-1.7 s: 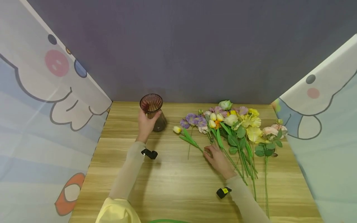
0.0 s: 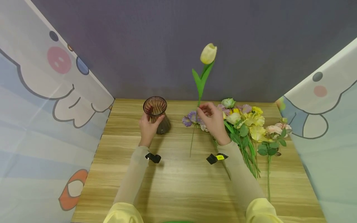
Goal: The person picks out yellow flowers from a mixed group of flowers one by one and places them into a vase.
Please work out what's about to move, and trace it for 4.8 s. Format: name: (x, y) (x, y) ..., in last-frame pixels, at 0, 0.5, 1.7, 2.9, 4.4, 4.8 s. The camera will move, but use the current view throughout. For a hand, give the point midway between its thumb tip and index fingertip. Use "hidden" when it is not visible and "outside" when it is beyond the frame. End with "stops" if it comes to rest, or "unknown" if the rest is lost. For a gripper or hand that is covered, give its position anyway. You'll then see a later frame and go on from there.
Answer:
pale yellow tulip: (208, 55) (228, 40) (172, 89) stops
pale yellow tulip: (215, 115) (215, 115) (215, 115) (215, 115) (215, 107) (221, 91)
right hand: (198, 109) (181, 90) (189, 134) (226, 142) (223, 133) (216, 121)

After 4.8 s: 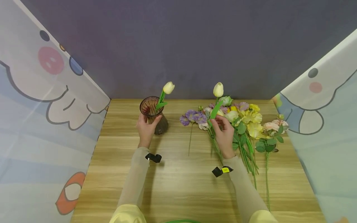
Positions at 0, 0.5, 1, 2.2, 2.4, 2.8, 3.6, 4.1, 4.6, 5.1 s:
pale yellow tulip: (218, 90) (246, 78) (238, 64) (161, 109) stops
pale yellow tulip: (211, 115) (211, 115) (211, 115) (211, 115) (211, 115) (211, 115) (211, 115) (212, 112) (213, 112) (223, 97)
right hand: (214, 119) (207, 98) (198, 85) (188, 138) (199, 138) (216, 138) (221, 141) (220, 142) (220, 141) (219, 131)

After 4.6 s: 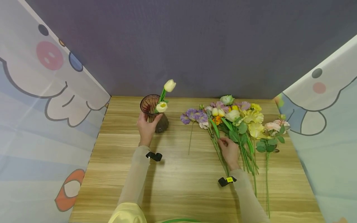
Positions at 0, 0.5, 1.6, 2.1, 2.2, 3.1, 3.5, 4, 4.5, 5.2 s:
pale yellow tulip: (215, 111) (226, 97) (262, 75) (211, 77) (199, 80) (167, 83) stops
right hand: (220, 141) (220, 131) (204, 93) (173, 98) (168, 101) (182, 128) (194, 133) (212, 136) (233, 137) (243, 139)

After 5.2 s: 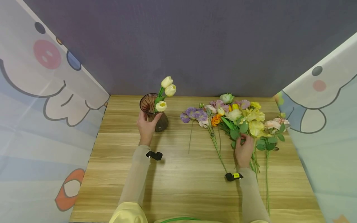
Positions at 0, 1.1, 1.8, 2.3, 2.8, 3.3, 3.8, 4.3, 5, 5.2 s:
cream rose with leaves: (234, 115) (232, 115) (228, 116) (231, 109) (258, 87) (296, 96) (243, 85) (182, 96) stops
right hand: (243, 138) (243, 138) (239, 141) (242, 134) (247, 115) (241, 94) (197, 92) (167, 110) (194, 131) (201, 133)

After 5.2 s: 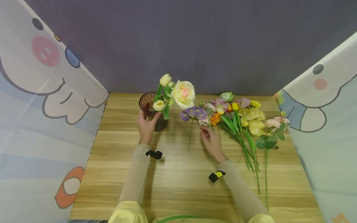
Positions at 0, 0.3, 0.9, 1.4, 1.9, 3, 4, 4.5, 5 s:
brown ribbed glass vase: (153, 112) (154, 112) (153, 112) (153, 112) (153, 113) (156, 115) (156, 115) (156, 116) (159, 125)
orange carnation: (215, 119) (215, 119) (215, 119) (216, 120) (219, 116) (249, 89) (175, 78) (172, 101) (159, 113)
right hand: (201, 131) (215, 133) (232, 135) (232, 135) (236, 132) (234, 107) (168, 96) (171, 113) (193, 123)

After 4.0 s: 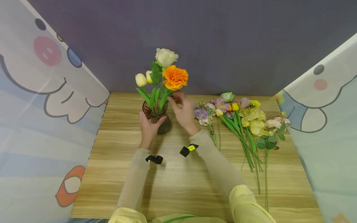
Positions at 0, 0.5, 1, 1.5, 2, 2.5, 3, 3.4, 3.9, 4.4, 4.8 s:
brown ribbed glass vase: (157, 115) (157, 116) (160, 124) stops
orange carnation: (175, 78) (172, 101) (159, 113) stops
pale yellow tulip: (219, 113) (219, 113) (219, 113) (219, 113) (219, 113) (219, 113) (219, 115) (218, 116) (226, 104) (232, 90) (264, 84)
right hand: (169, 96) (172, 113) (193, 123) (212, 127) (230, 130) (236, 133) (240, 134) (239, 135) (241, 129) (236, 116) (228, 103)

